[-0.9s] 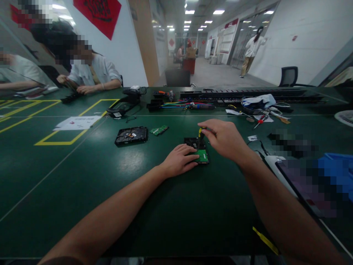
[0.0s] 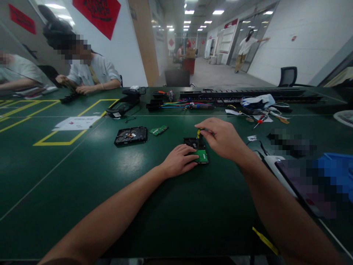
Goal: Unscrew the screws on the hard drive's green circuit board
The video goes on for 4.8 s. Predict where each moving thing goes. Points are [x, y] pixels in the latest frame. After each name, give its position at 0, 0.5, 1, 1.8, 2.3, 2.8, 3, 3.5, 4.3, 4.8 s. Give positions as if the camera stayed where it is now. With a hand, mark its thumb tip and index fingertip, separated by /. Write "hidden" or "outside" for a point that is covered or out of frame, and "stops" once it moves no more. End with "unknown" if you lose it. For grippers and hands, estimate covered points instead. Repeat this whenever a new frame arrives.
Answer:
yellow and black screwdriver: [199, 136] [202, 133] [203, 133] [202, 134] [205, 135] [205, 135] [209, 131] [273, 165] [208, 134] [207, 132]
right hand: [204, 130]/[194, 127] [199, 132]/[202, 132] [202, 132]/[199, 129] [205, 134]/[196, 130] [205, 135]/[195, 130] [206, 136]/[196, 128] [208, 129]/[203, 120] [270, 155]/[276, 161] [203, 130]/[204, 128] [202, 128]/[203, 128]

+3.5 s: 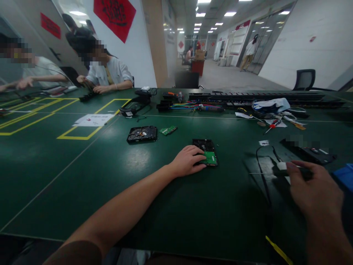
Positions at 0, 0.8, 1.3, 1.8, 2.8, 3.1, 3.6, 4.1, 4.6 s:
yellow and black screwdriver: [287, 173] [219, 137] [218, 134] [217, 135] [212, 136] [209, 137] stops
right hand: [283, 162]/[290, 168] [214, 133]/[215, 131] [213, 131]/[214, 130] [212, 132]/[213, 131] [206, 135]/[205, 131] [203, 137]/[201, 132] [207, 136]/[202, 124] [204, 136]/[200, 126] [208, 135]/[201, 126]

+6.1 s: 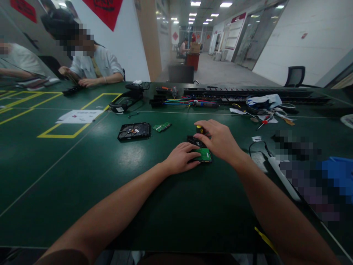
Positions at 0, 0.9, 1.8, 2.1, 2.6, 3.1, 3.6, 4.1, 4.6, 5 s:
yellow and black screwdriver: [200, 132] [201, 131] [205, 131] [205, 132] [208, 133] [212, 133] [208, 130] [210, 133] stops
right hand: [197, 134]/[193, 126] [200, 133]/[196, 125] [206, 133]/[200, 125] [205, 131]/[198, 125] [205, 131]/[203, 131] [209, 130]/[205, 125] [206, 131]/[203, 129] [207, 132]/[204, 131] [207, 131]/[205, 126] [207, 133]/[203, 129]

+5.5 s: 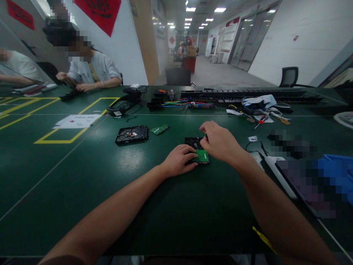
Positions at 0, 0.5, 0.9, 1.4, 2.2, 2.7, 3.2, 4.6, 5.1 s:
right hand: [206, 136]/[202, 130] [206, 139]/[206, 136] [204, 137]/[207, 135] [204, 138]/[205, 135] [208, 140]/[204, 135] [207, 139]/[204, 135] [205, 140]/[202, 133] [206, 138]/[203, 133] [205, 138]/[200, 131]

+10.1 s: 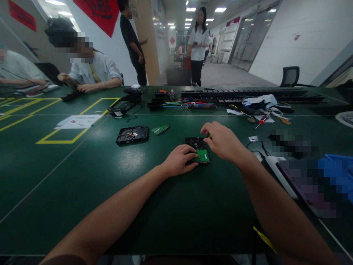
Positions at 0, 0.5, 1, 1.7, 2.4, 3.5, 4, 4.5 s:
right hand: [207, 138]/[203, 133] [206, 138]/[204, 132] [205, 139]/[204, 137] [206, 142]/[204, 137] [206, 139]/[210, 138] [205, 138]/[204, 136] [205, 137]/[203, 133] [203, 134]/[204, 127]

